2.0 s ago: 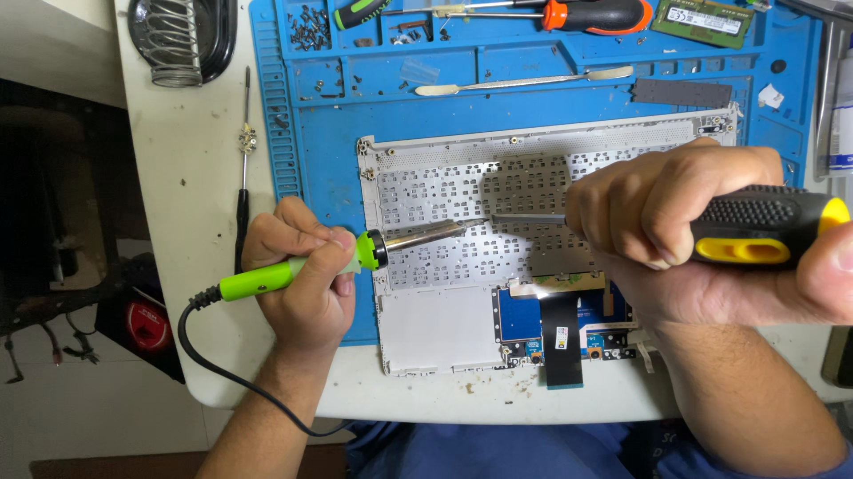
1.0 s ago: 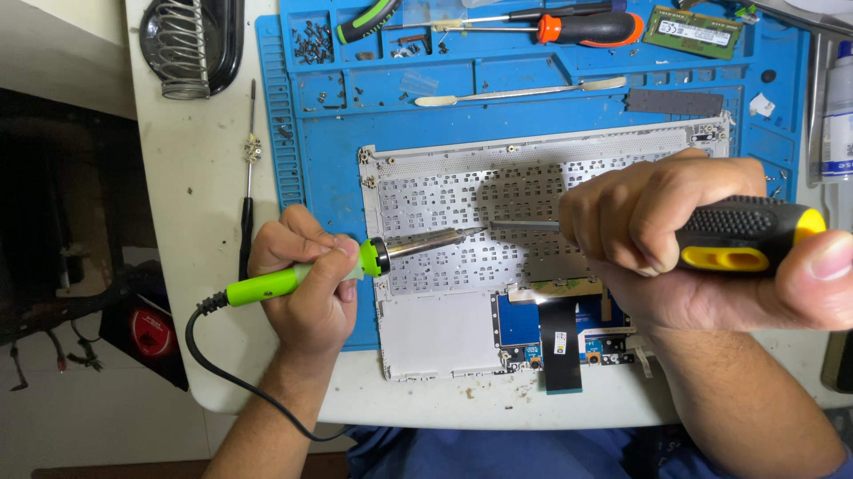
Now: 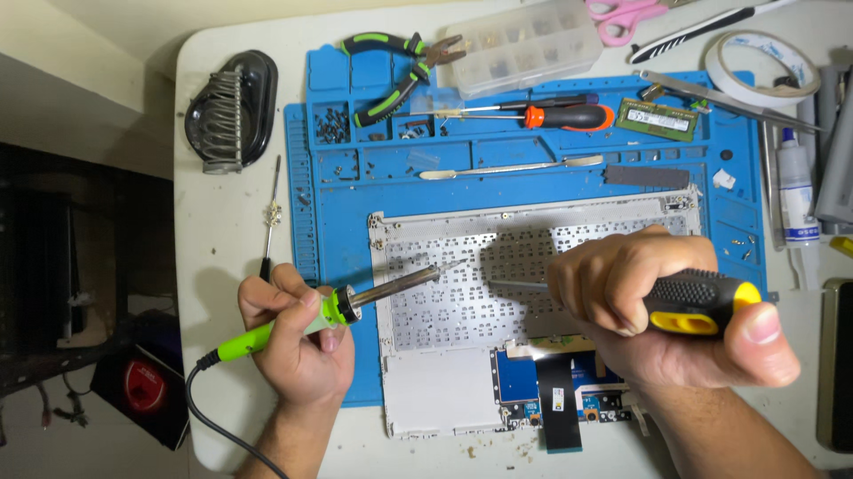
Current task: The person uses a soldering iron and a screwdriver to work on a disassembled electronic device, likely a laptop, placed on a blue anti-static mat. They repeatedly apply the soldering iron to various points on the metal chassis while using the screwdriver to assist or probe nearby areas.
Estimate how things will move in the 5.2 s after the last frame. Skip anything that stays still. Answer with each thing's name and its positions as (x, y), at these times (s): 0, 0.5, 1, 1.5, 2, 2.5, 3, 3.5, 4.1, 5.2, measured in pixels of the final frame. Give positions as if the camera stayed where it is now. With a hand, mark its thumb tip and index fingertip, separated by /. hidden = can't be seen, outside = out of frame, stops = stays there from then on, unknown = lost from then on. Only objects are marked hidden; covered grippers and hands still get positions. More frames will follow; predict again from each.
black and yellow screwdriver: (658, 299) (658, 293) (659, 297) (648, 302) (650, 301) (648, 303) (658, 297) (683, 310) (641, 305) (765, 385)
right hand: (750, 314)/(634, 324) (757, 309)/(634, 320) (773, 319)/(633, 324) (746, 322)/(626, 328) (745, 322)/(625, 328) (748, 326)/(624, 330) (755, 308)/(634, 323) (804, 335)/(652, 324) (731, 330)/(616, 324) outside/(725, 392)

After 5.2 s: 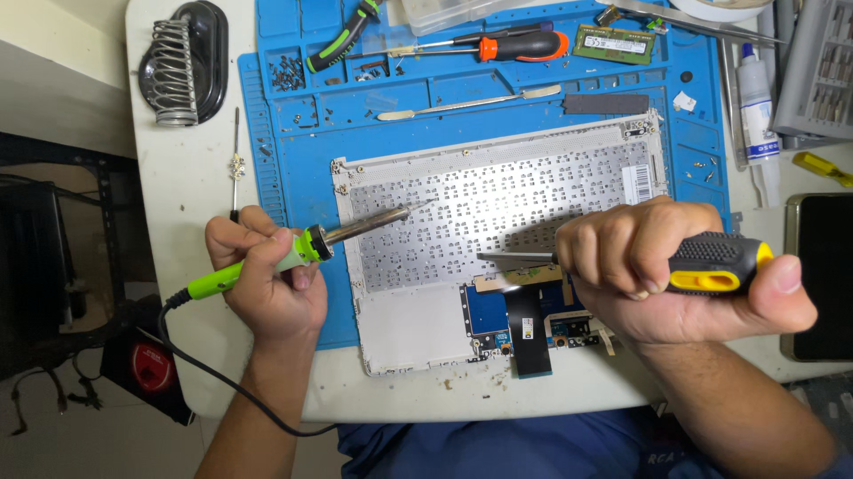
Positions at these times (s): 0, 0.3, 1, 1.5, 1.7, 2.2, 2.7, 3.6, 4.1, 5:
green soldering iron: (307, 246) (322, 254) (350, 269) stops
black and yellow screwdriver: (678, 262) (657, 269) (642, 255) (646, 255) (648, 254) (654, 253) (648, 255) (638, 254) (638, 254) (633, 259)
left hand: (284, 239)/(259, 259) (301, 245)/(274, 261) (329, 255)/(302, 271) stops
right hand: (789, 268)/(653, 282) (765, 289)/(631, 290) (730, 254)/(617, 279) (744, 259)/(616, 285) (742, 253)/(617, 282) (750, 256)/(620, 285) (743, 256)/(614, 284) (734, 261)/(616, 279) (732, 258)/(613, 281) (726, 263)/(614, 280)

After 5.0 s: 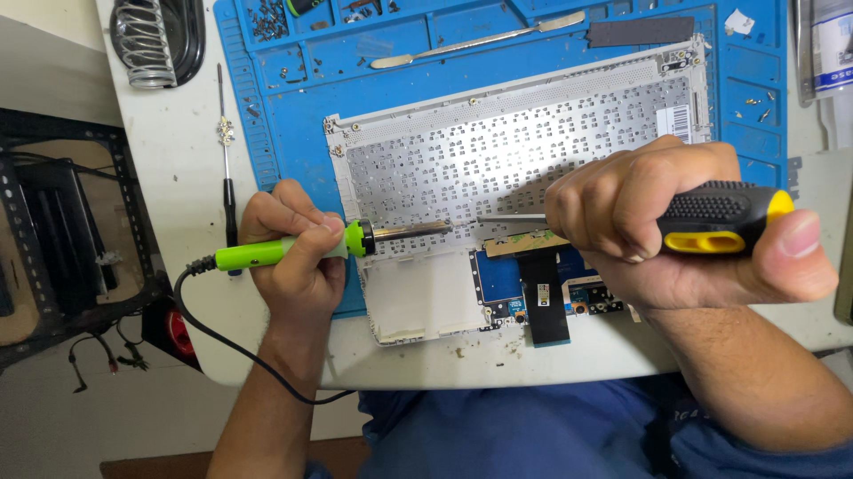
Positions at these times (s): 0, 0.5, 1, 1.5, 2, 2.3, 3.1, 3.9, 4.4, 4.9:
green soldering iron: (355, 238) (348, 239) (282, 229) (283, 225) (284, 226) (284, 224) (288, 224) (284, 221) (342, 239) (379, 218)
black and yellow screwdriver: (670, 220) (668, 223) (662, 208) (651, 200) (648, 203) (649, 203) (652, 210) (824, 210) (795, 231) (753, 244)
left hand: (331, 226)/(304, 239) (324, 226)/(296, 242) (258, 218)/(240, 238) (255, 218)/(238, 235) (257, 218)/(242, 235) (259, 217)/(240, 235) (262, 217)/(242, 233) (259, 213)/(239, 233) (320, 222)/(292, 235) (365, 191)/(329, 199)
right hand: (805, 223)/(644, 245) (790, 233)/(642, 249) (778, 200)/(638, 245) (756, 182)/(632, 246) (756, 182)/(630, 247) (761, 182)/(631, 247) (779, 206)/(631, 251) outside/(774, 238) outside/(750, 253) outside/(713, 270)

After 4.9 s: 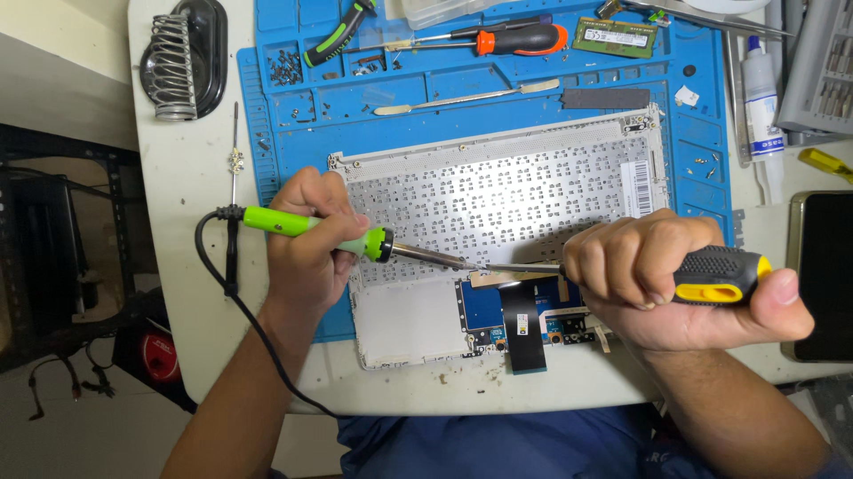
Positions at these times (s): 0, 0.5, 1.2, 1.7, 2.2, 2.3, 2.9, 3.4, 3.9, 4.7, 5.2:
black and yellow screwdriver: (685, 274) (680, 258) (672, 226) (661, 229) (651, 217) stops
right hand: (791, 283)/(660, 297) (779, 265)/(656, 285) (773, 216)/(649, 260) (752, 222)/(641, 264) (738, 205)/(639, 250) (738, 209)/(636, 253) (725, 211)/(636, 251) (731, 211)/(634, 251) (730, 214)/(635, 249) (729, 214)/(640, 246) (722, 212)/(643, 244)

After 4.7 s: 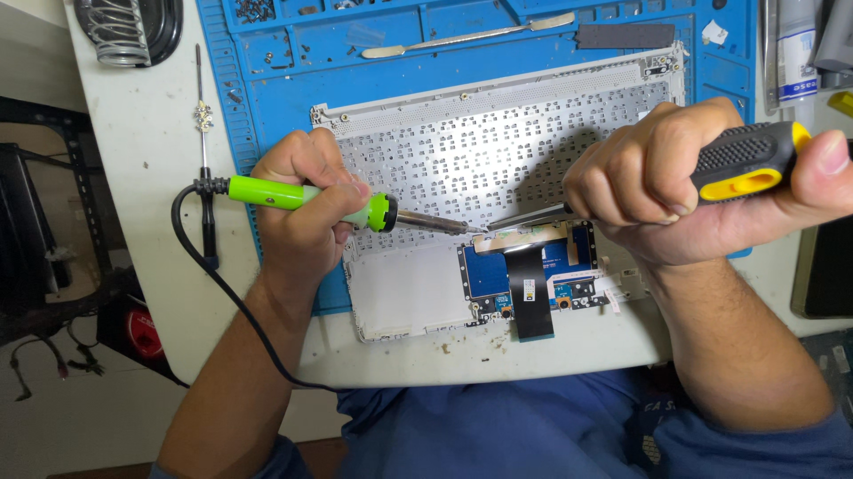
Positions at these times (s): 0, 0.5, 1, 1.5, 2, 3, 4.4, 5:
green soldering iron: (377, 212) (378, 211) (378, 211) (375, 212) (377, 213) (374, 211) (334, 208) (279, 185)
left hand: (364, 188)/(327, 198) (365, 187)/(328, 196) (363, 187)/(326, 196) (358, 186)/(323, 196) (362, 187)/(325, 196) (359, 184)/(326, 194) (312, 183)/(280, 188) (251, 173)/(226, 186)
right hand: (839, 152)/(682, 200) (827, 150)/(685, 198) (817, 146)/(680, 196) (808, 151)/(681, 194) (796, 155)/(684, 192) (793, 160)/(682, 192) (832, 149)/(678, 207) (842, 144)/(681, 214)

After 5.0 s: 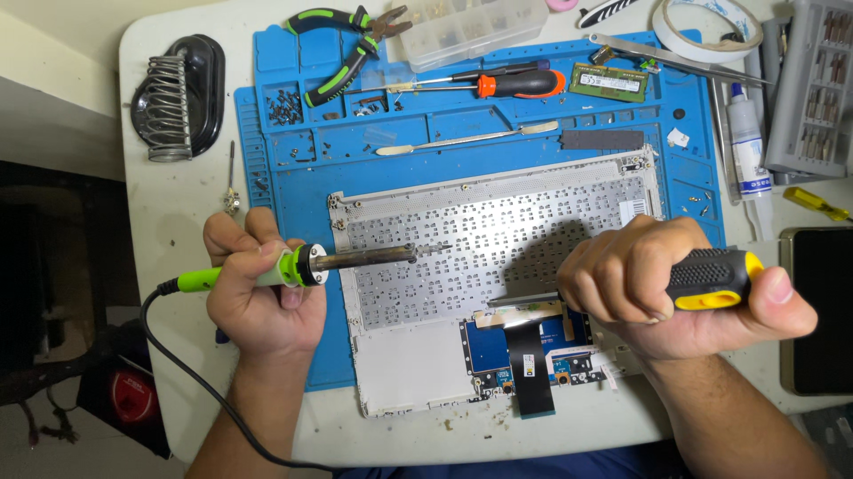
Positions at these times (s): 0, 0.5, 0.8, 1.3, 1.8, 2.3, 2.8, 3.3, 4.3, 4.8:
green soldering iron: (297, 266) (299, 265) (297, 263) (297, 264) (296, 262) (310, 245) (319, 243) (331, 243) (350, 238) (350, 237)
black and yellow screwdriver: (678, 281) (678, 283) (678, 284) (677, 285) (697, 270) (747, 234) (659, 193) (651, 203) (643, 194) (646, 193)
left hand: (274, 256)/(250, 268) (277, 255)/(253, 269) (274, 253)/(249, 267) (274, 251)/(250, 268) (274, 249)/(251, 268) (285, 234)/(250, 257) (293, 234)/(263, 257) (304, 233)/(276, 257) (329, 225)/(298, 243) (327, 225)/(298, 243)
right hand: (771, 279)/(659, 312) (771, 285)/(659, 315) (774, 286)/(660, 316) (770, 288)/(659, 317) (802, 268)/(675, 298) outside/(713, 242) (759, 179)/(632, 206) (751, 188)/(624, 217) (744, 184)/(620, 210) (744, 182)/(624, 209)

